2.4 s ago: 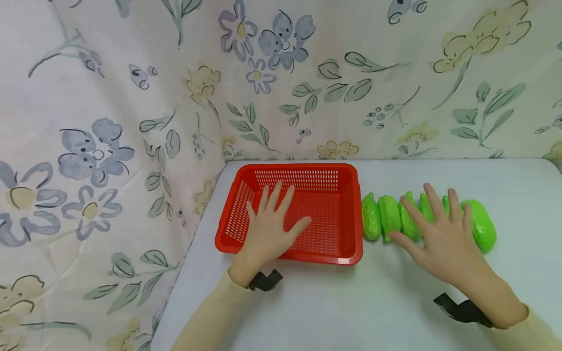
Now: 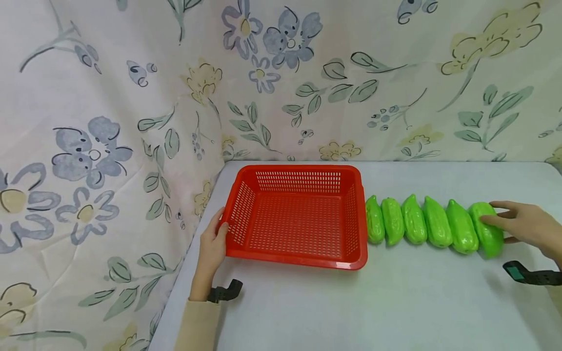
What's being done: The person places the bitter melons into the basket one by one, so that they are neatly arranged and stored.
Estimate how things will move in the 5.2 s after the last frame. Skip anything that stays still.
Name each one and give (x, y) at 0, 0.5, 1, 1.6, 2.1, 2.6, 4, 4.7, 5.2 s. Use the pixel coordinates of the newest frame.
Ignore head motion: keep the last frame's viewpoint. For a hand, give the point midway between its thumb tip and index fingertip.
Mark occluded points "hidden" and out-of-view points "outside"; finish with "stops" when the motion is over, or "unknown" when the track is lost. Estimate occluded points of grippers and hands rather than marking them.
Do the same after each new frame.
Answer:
green bitter melon: (486, 228) hidden hidden (456, 197) (417, 190) (382, 193) (298, 196) (262, 200) (243, 202)

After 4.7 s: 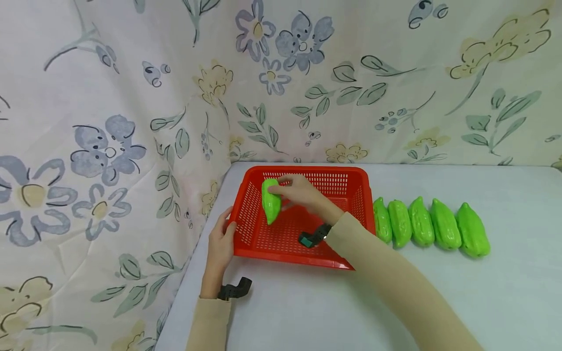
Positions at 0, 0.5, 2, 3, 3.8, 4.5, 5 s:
green bitter melon: (271, 200) (252, 202) (262, 216) stops
right hand: (270, 187) (252, 188) (263, 205) (268, 191) (307, 169) (381, 164) (412, 171)

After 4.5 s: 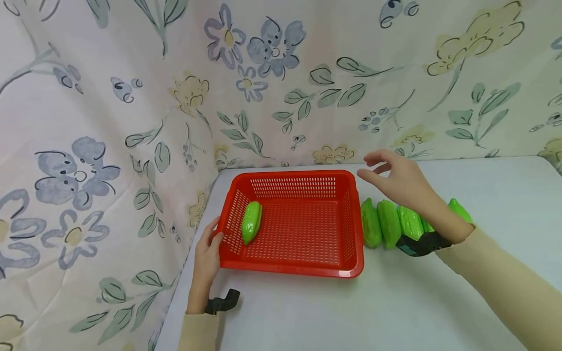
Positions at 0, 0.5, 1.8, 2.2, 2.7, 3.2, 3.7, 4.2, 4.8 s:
green bitter melon: (460, 212) (460, 212) (460, 212) (460, 212) (460, 212) (460, 212) (460, 212) (460, 229) (461, 229)
right hand: (362, 167) (394, 173) (489, 178) (497, 181) (482, 191) (472, 204) (467, 212) stops

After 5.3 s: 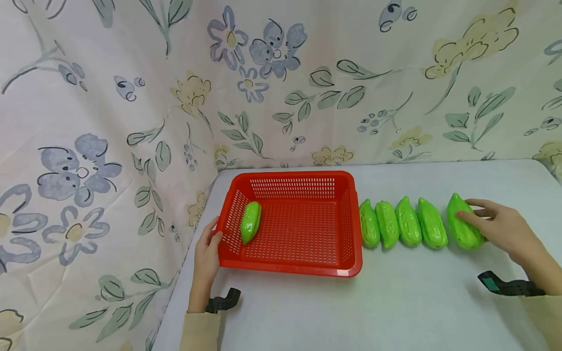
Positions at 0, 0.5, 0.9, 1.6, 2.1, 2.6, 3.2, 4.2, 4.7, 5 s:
green bitter melon: (464, 222) (470, 215) (474, 208) (478, 198) (469, 199) (452, 199) (428, 200) (380, 205) (353, 207) (342, 207)
right hand: (470, 208) (476, 200) (479, 193) (488, 180) (477, 181) (456, 183) (427, 186) (375, 191) (348, 193) (336, 195)

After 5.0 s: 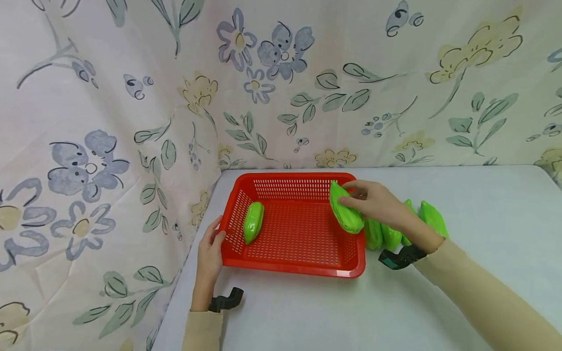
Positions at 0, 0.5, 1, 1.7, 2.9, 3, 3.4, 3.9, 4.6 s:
green bitter melon: (346, 208) (319, 213) (298, 209) (271, 210) (269, 218) (270, 218) (269, 222) stops
right hand: (340, 196) (313, 199) (291, 197) (264, 198) (266, 209) (267, 211) (266, 215) (266, 215) (268, 207)

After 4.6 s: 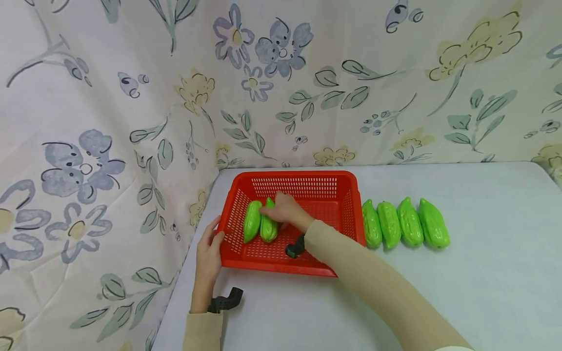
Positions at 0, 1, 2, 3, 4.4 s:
right hand: (267, 206) (257, 191) (276, 192) (342, 188) (459, 181)

